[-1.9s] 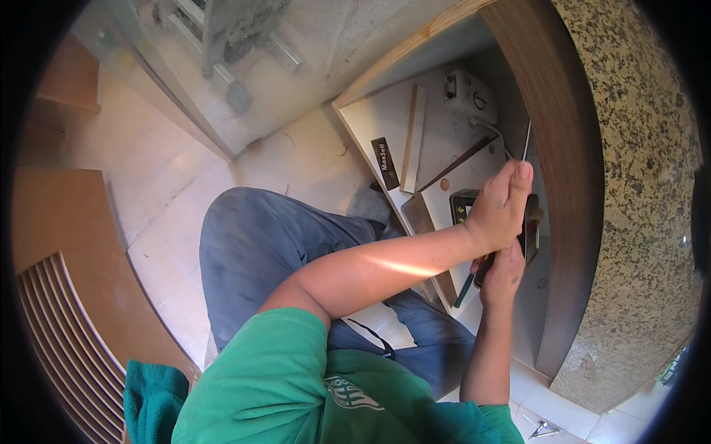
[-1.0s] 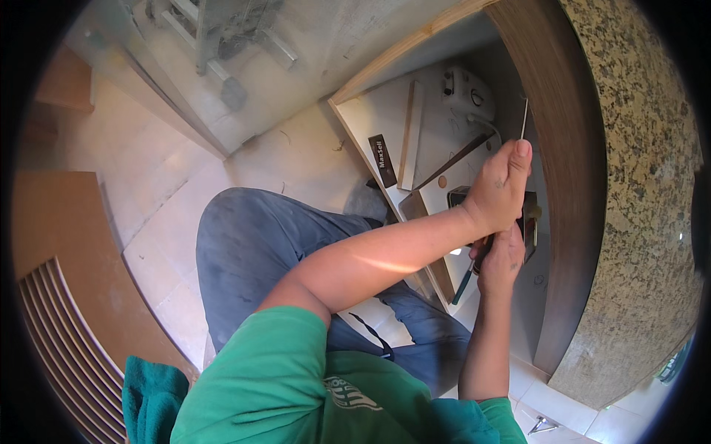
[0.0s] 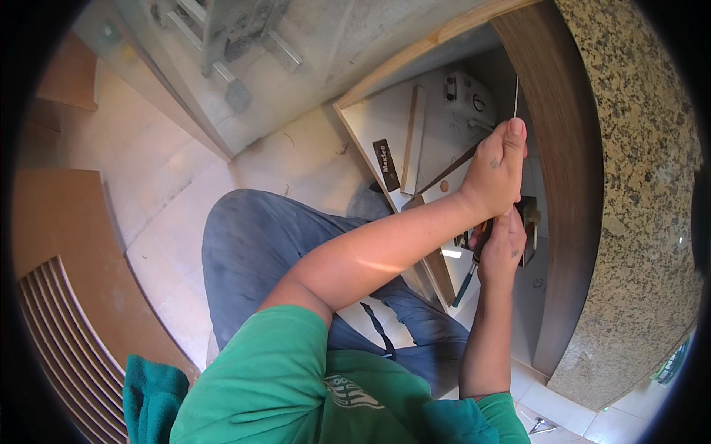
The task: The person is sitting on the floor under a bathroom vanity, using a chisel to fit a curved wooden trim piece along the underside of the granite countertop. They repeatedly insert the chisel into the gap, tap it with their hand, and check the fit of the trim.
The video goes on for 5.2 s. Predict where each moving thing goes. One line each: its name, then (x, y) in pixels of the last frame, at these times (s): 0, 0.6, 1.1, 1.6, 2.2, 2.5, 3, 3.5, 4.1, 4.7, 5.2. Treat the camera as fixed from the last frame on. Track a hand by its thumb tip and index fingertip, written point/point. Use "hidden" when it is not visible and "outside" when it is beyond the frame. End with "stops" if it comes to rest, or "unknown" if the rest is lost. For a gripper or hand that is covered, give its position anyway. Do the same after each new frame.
chisel with black and yellow handle: (504, 178) (500, 199) (499, 195) (498, 190) (497, 183) (499, 184) (498, 171) (488, 192) (433, 310) (429, 311) (425, 313)
left hand: (515, 117)/(519, 155) (516, 148)/(516, 179) (513, 138)/(512, 171) (510, 128)/(512, 165) (508, 117)/(510, 156) (507, 116)/(512, 154) (501, 96)/(512, 142) (478, 114)/(497, 150) (509, 78)/(505, 70) (471, 30)/(459, 23) (406, 155)/(401, 131)
right hand: (505, 206)/(481, 213) (499, 225)/(473, 225) (498, 216)/(472, 216) (496, 209)/(471, 218) (498, 199)/(472, 214) (501, 197)/(476, 213) (501, 190)/(474, 203) (490, 204)/(471, 228) (437, 323)/(418, 331) (430, 323)/(412, 328) (422, 328)/(408, 331)

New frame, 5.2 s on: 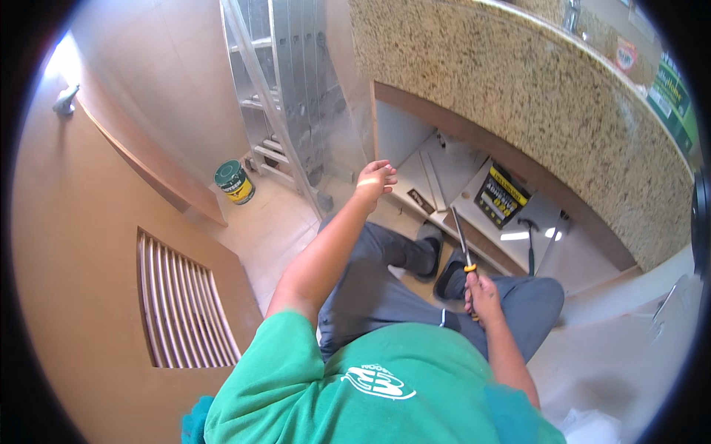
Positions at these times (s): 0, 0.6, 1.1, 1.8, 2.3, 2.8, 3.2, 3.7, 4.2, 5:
chisel with black and yellow handle: (468, 261) (470, 260) (464, 254) (449, 180) (444, 186) (456, 181) (470, 184) (474, 187) (474, 193) (423, 149)
left hand: (388, 167)/(388, 163) (384, 204)/(389, 200) (376, 203)/(383, 207) (306, 339)/(313, 352) (320, 381)/(325, 388) (323, 388)/(326, 388) (283, 248)/(284, 248) (381, 106)/(386, 105) (390, 111)/(393, 108) (400, 116)/(406, 113)
right hand: (470, 272)/(468, 287) (471, 271)/(468, 286) (461, 267)/(460, 277) (456, 191)/(463, 187) (449, 192)/(456, 195) (458, 191)/(465, 196) (469, 193)/(471, 191) (474, 197)/(477, 188) (476, 206)/(477, 195) (427, 166)/(429, 162)

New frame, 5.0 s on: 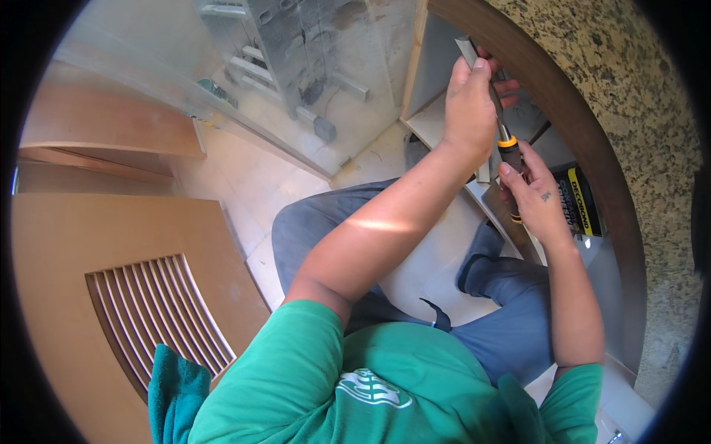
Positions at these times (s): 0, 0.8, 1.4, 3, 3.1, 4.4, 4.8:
left hand: (480, 59)/(486, 50) (484, 55)/(498, 65) (484, 54)/(500, 70) (468, 46)/(490, 68) (468, 47)/(490, 68) (461, 36)/(484, 53) (459, 35)/(483, 53)
right hand: (502, 165)/(502, 147) (509, 158)/(503, 184) (512, 160)/(506, 188) (511, 155)/(511, 183) (510, 157)/(511, 185) (503, 144)/(504, 171) (502, 142)/(503, 168)

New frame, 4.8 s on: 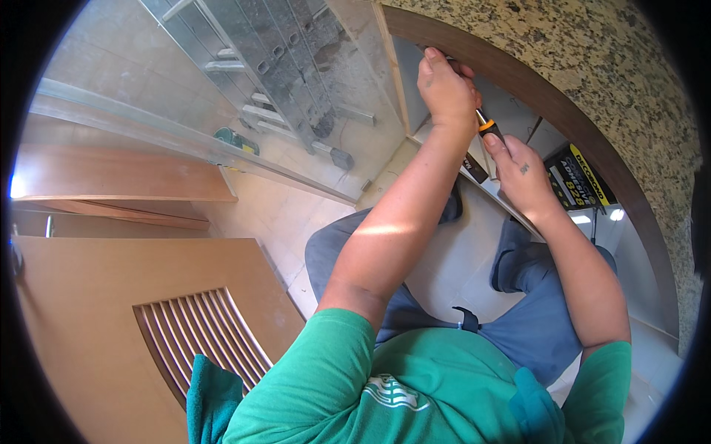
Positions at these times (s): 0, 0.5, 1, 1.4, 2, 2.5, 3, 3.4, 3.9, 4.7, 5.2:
chisel with black and yellow handle: (481, 118) (480, 115) (479, 114) (476, 109) (473, 110) (471, 106) (467, 104) (465, 105) (462, 100) (454, 99) (499, 128)
left hand: (422, 48)/(449, 58) (422, 46)/(448, 57) (421, 48)/(446, 55) (417, 44)/(444, 53) (414, 45)/(440, 52) (414, 43)/(440, 53) (411, 42)/(436, 48) (410, 42)/(434, 50) (408, 39)/(431, 47) (407, 41)/(429, 48) (404, 41)/(391, 37)
right hand: (487, 136)/(499, 160) (486, 133)/(498, 157) (486, 133)/(496, 157) (483, 129)/(495, 153) (480, 127)/(491, 152) (479, 125)/(490, 150) (476, 122)/(489, 149) (474, 122)/(486, 148) (470, 118)/(482, 144) (464, 117)/(478, 144) (506, 144)/(516, 173)

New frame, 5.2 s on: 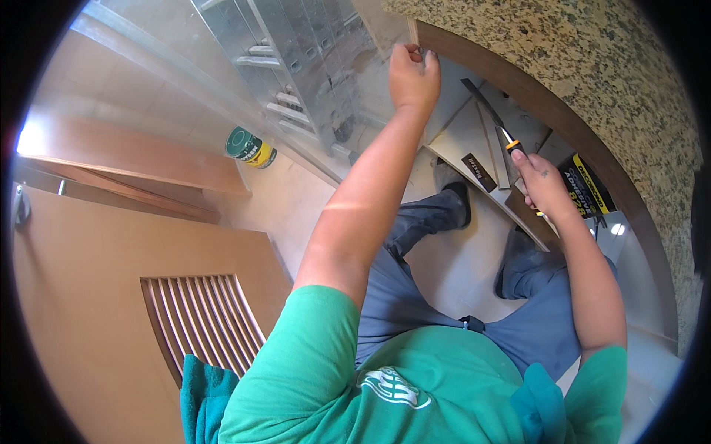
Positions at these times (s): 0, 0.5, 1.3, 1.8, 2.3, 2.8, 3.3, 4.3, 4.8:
chisel with black and yellow handle: (507, 137) (503, 132) (465, 114) (455, 113) (460, 111) (459, 111) (436, 114) (442, 107) (438, 106)
left hand: (426, 54)/(414, 49) (417, 54)/(413, 56) (421, 60)/(419, 62) (422, 63)/(420, 63) (417, 71)/(415, 73) (426, 74)/(421, 76) (440, 73)/(433, 77) (423, 76)/(419, 81) (403, 100)/(400, 100)
right hand: (513, 150)/(522, 179) (510, 147)/(518, 176) (476, 130)/(482, 158) (462, 133)/(465, 160) (470, 128)/(469, 153) (468, 127)/(469, 152) (436, 129)/(439, 158) (437, 119)/(441, 149) (438, 121)/(439, 149)

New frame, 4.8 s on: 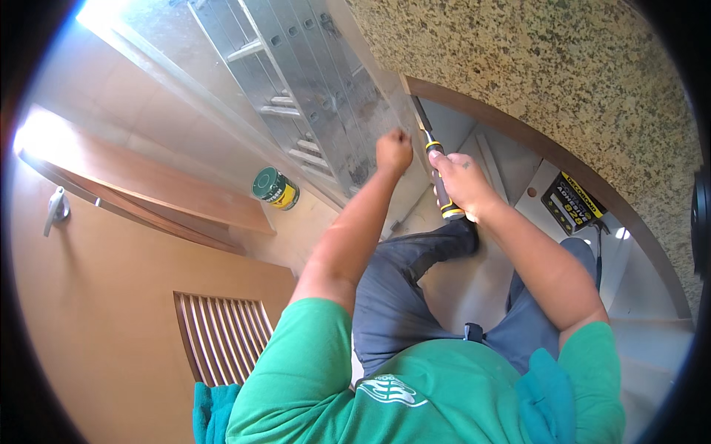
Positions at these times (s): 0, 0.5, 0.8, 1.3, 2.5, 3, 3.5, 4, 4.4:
chisel with black and yellow handle: (432, 142) (471, 181) (512, 208) (503, 219) (506, 214) (503, 216) (516, 213) (500, 212) (506, 208)
left hand: (410, 140)/(407, 140) (455, 231)/(451, 232) (436, 162)/(439, 156) (417, 96)/(426, 91) (419, 97)/(424, 92) (443, 109)/(444, 105) (509, 350)/(531, 332) (424, 106)/(429, 103) (434, 105)/(439, 99)
right hand: (433, 155)/(437, 178) (479, 194)/(486, 216) (521, 225)/(532, 242) (512, 238)/(531, 244) (514, 234)/(534, 241) (512, 234)/(530, 241) (517, 233)/(530, 241) (509, 232)/(524, 237) (515, 228)/(529, 233)

